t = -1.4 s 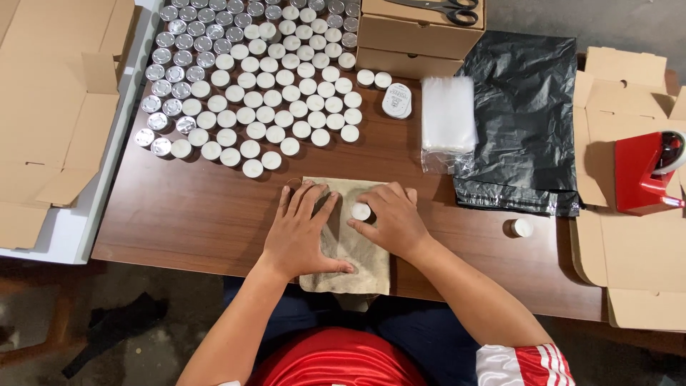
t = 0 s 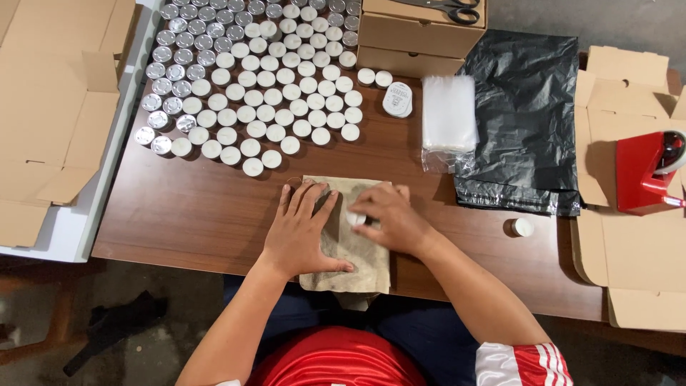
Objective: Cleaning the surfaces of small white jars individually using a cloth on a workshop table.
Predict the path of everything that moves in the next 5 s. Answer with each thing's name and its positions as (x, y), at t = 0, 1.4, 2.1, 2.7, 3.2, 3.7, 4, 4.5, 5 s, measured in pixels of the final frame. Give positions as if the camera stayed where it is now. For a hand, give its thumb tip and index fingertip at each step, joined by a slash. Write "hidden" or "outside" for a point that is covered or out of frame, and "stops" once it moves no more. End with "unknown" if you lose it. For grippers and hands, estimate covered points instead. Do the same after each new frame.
small white tealight candle: (356, 218) (360, 212) (351, 219) (351, 224) (417, 215) (502, 223) (500, 221) (529, 222) (533, 225)
small white tealight candle: (523, 227) (523, 227) (523, 227) (523, 227) (523, 227) (525, 223) (523, 222) (551, 226) (552, 226)
right hand: (351, 230)/(351, 212) (354, 225)/(356, 204) (356, 237)/(344, 204) (351, 237)/(344, 216) (411, 224)/(409, 205) (493, 228)/(506, 215) (471, 250)/(494, 223) (497, 253)/(519, 227) (431, 211)/(444, 179)

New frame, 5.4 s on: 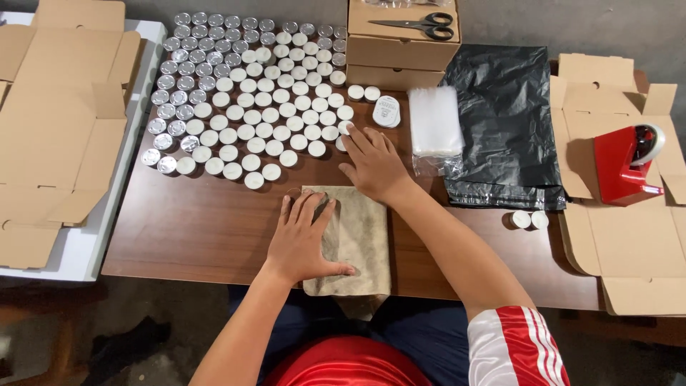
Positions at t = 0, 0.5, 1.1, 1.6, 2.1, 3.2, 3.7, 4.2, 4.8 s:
small white tealight candle: (342, 144) (361, 158) (334, 233) (333, 234) (341, 223) (348, 231) (345, 241) (355, 217) (349, 230)
small white tealight candle: (345, 127) (361, 132) stops
right hand: (341, 166)/(345, 139) (357, 167)/(363, 157) (345, 241)/(344, 212) (332, 244)/(336, 224) (336, 237)/(338, 209) (346, 243)/(340, 221) (342, 251)/(336, 230) (357, 229)/(346, 210) (345, 242)/(342, 225)

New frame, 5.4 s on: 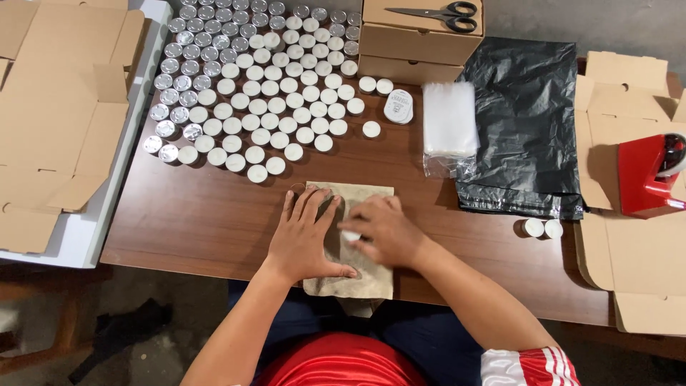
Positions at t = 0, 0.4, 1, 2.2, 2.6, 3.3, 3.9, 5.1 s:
small white tealight candle: (350, 234) (356, 220) (358, 216) (362, 215) (360, 225) (358, 233) (356, 229) (351, 233)
right hand: (347, 245)/(342, 228) (350, 231)/(353, 210) (354, 227)/(350, 206) (359, 226)/(354, 208) (355, 236)/(354, 216) (357, 244)/(348, 228) (350, 246)/(347, 219) (350, 252)/(340, 221)

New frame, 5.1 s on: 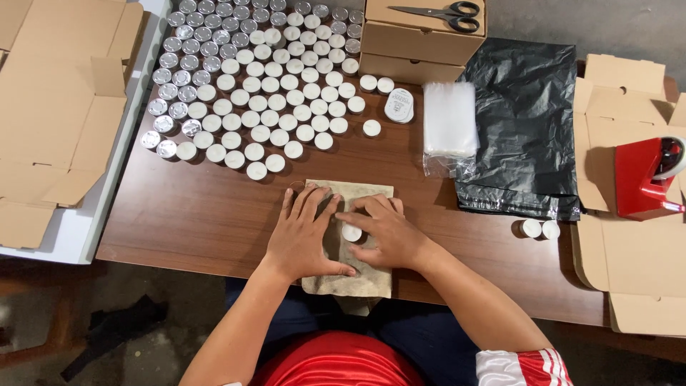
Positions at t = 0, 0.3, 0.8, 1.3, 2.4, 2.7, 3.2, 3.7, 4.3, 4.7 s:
small white tealight candle: (352, 232) (352, 233) (349, 233) (352, 233) (356, 233) (358, 232) (360, 229) (360, 228) (357, 230) (364, 218)
right hand: (350, 251)/(340, 220) (354, 244)/(341, 227) (344, 250)/(340, 215) (347, 246)/(344, 225) (351, 246)/(354, 224) (357, 259)/(347, 223) (356, 243)/(355, 218) (356, 240)/(355, 219) (352, 245)/(352, 221) (360, 232)/(357, 207)

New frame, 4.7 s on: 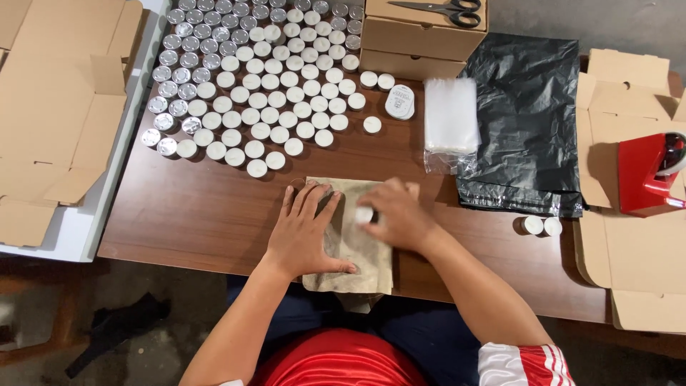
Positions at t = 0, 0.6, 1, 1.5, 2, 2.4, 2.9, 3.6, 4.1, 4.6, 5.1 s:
small white tealight candle: (364, 214) (355, 235) (364, 210) (354, 245) (363, 211) (359, 219) (360, 218) (352, 231) (353, 227) (350, 231) (354, 227)
right hand: (360, 229)/(357, 204) (349, 254)/(346, 227) (357, 221)/(357, 201) (353, 256)/(345, 236) (354, 229)/(353, 195) (358, 235)/(345, 208) (354, 230)/(354, 211) (352, 245)/(343, 224) (349, 240)/(350, 216) (349, 243)/(339, 224) (346, 243)/(342, 210)

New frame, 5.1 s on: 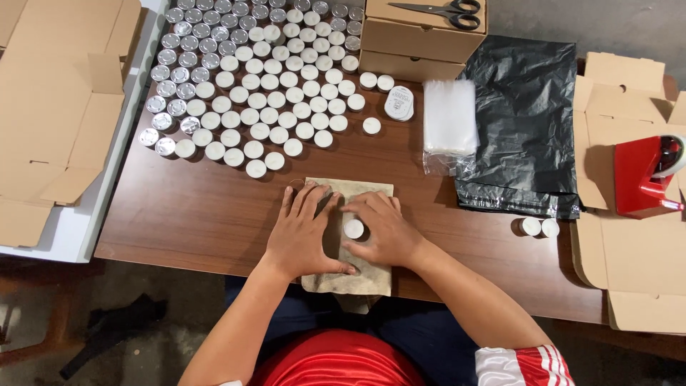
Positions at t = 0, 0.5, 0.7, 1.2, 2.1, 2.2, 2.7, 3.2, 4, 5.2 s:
small white tealight candle: (354, 228) (354, 227) (355, 227) (354, 227) (355, 229) (355, 227) (356, 224) (356, 225) (355, 232) (367, 210)
right hand: (345, 245)/(342, 211) (348, 240)/(347, 220) (351, 247)/(344, 216) (347, 239)/(347, 219) (356, 241)/(346, 223) (352, 249)/(345, 215) (349, 236)/(353, 217) (357, 238)/(349, 220) (351, 243)/(347, 225) (361, 214)/(368, 202)

